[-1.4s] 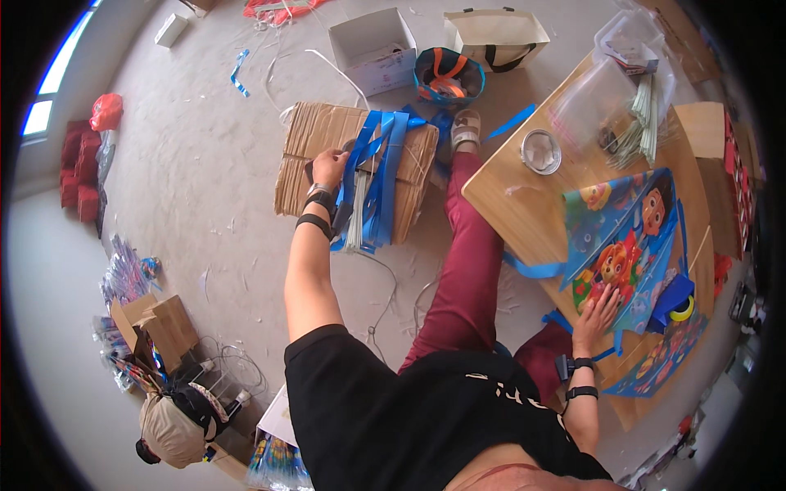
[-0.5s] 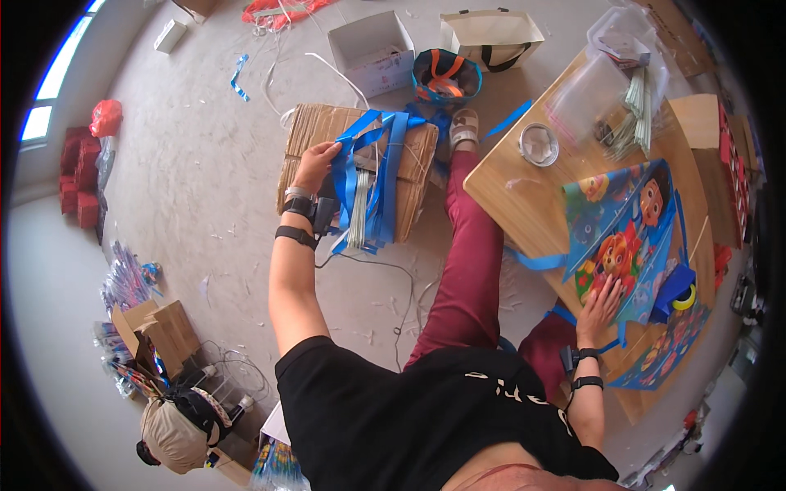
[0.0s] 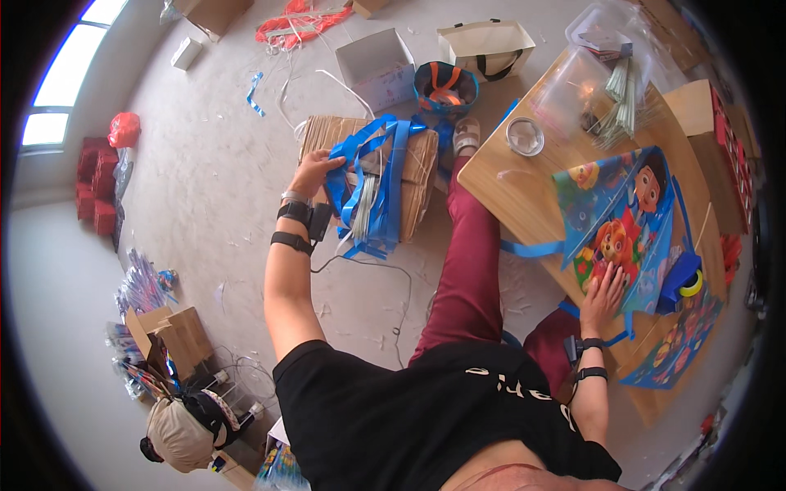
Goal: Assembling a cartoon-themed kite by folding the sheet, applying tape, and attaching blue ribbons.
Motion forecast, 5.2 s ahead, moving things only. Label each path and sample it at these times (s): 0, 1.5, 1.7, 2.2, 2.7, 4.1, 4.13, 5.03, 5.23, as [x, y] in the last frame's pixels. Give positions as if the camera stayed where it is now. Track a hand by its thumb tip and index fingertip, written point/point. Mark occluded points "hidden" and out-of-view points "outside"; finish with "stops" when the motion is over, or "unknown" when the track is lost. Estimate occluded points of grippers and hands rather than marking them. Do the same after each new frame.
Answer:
long blue ribbon: [338, 156] [305, 140] [280, 124] [251, 71] [326, 94] [519, 314] [516, 314] [582, 325] [579, 315]
left hand: [343, 157]/[345, 157] [314, 137]/[310, 146] [279, 115]/[282, 119] [230, 54]/[236, 58] [323, 49]/[333, 46] [400, 339]/[394, 336] [398, 339]/[393, 337] [594, 317]/[588, 310] [591, 308]/[585, 307]
right hand: [598, 280]/[613, 263] [596, 277]/[613, 262] [596, 277]/[613, 262] [593, 274]/[611, 260] [598, 269]/[618, 255] [630, 277]/[629, 258] [628, 279]/[627, 260] [632, 309]/[644, 281] [631, 309]/[628, 287]

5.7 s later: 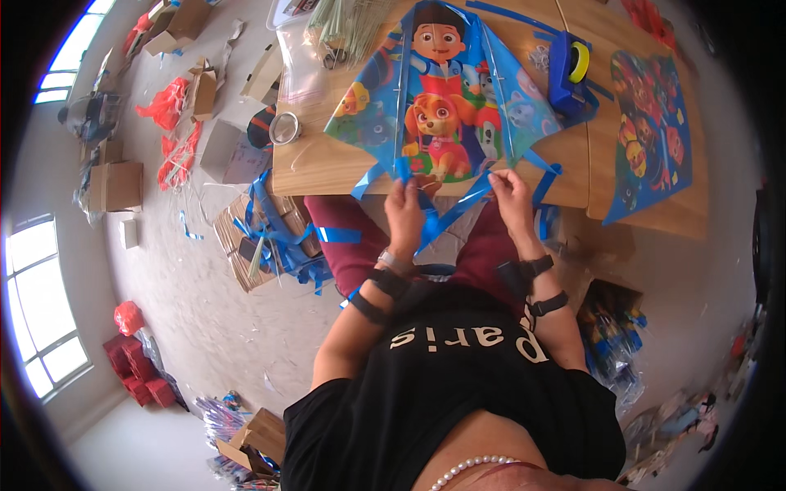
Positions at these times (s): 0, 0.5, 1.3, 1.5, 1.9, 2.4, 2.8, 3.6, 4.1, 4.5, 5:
long blue ribbon: [445, 221] [466, 203] [456, 208] stops
left hand: [413, 180]/[424, 175] [468, 200]/[461, 200] [456, 200]/[450, 206] [455, 201]/[450, 206] [452, 179]/[442, 196] stops
right hand: [491, 176]/[490, 178] [481, 172]/[479, 172] [463, 168]/[472, 161] [459, 172]/[471, 162] [459, 172]/[472, 161] [474, 153]/[471, 154] stops

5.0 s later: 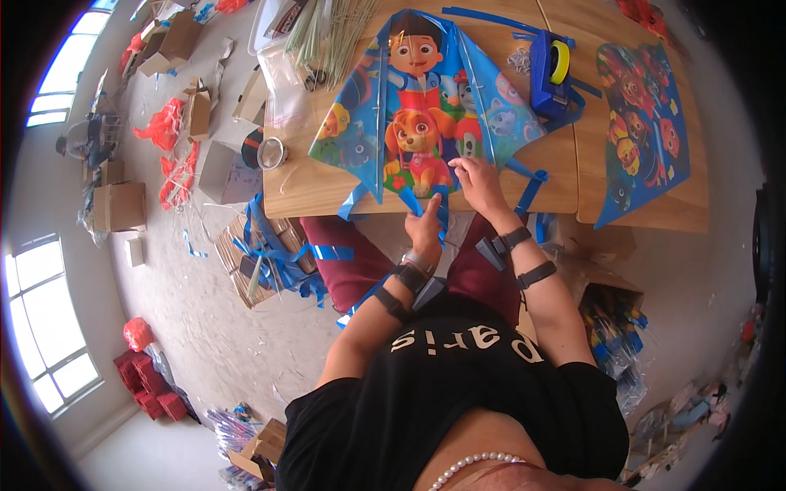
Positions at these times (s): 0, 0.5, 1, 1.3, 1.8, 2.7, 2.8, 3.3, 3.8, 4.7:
right hand: [457, 170]/[453, 165] [572, 105]/[572, 106] [561, 92]/[560, 97] [569, 99]/[566, 100] [558, 117]/[559, 119] [456, 178]/[443, 186] [455, 179]/[441, 187] [451, 178]/[441, 184] [453, 177]/[442, 184] [449, 175]/[458, 156]

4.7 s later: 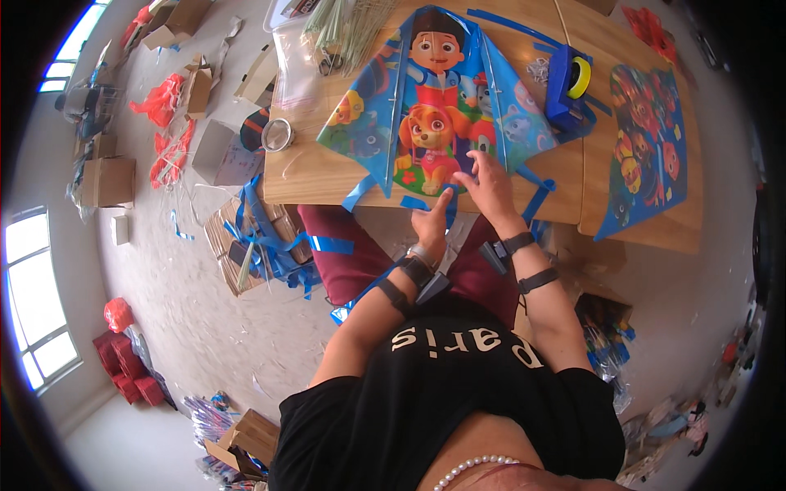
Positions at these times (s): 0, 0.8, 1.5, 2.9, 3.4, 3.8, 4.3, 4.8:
long blue ribbon: [451, 214] [446, 215] [428, 226] [426, 227] [429, 230] stops
left hand: [448, 191]/[437, 191] [445, 205]/[435, 207] [419, 209]/[422, 209] [415, 205]/[417, 215] [420, 190]/[416, 191] stops
right hand: [460, 174]/[470, 156] [448, 163]/[460, 162] [425, 194]/[429, 189] [436, 205]/[428, 187] [439, 203]/[431, 185] [452, 203]/[449, 186] [456, 207]/[448, 192] unknown

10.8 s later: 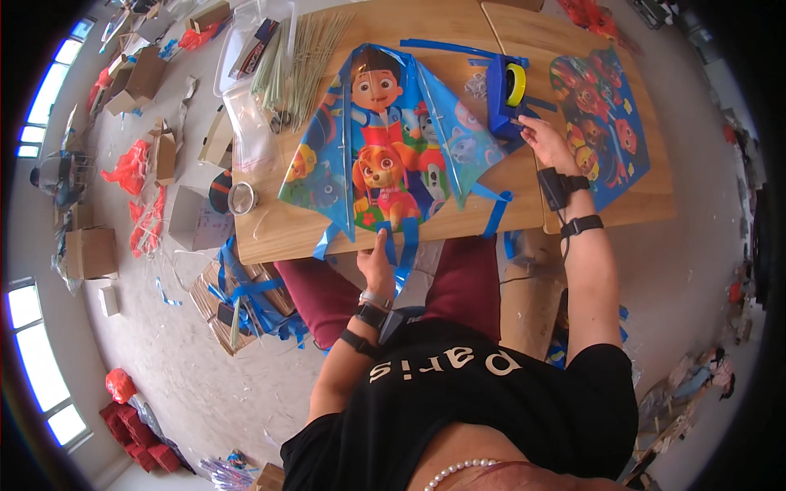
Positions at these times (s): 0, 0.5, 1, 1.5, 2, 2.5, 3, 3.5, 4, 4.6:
right hand: [522, 118]/[523, 119] [521, 136]/[524, 137] [419, 193]/[408, 203] [399, 208]/[388, 222] [398, 212]/[388, 222] [405, 206]/[395, 214] [414, 201]/[403, 207] [420, 202]/[420, 211] [431, 199]/[426, 204] [522, 233]/[515, 237]

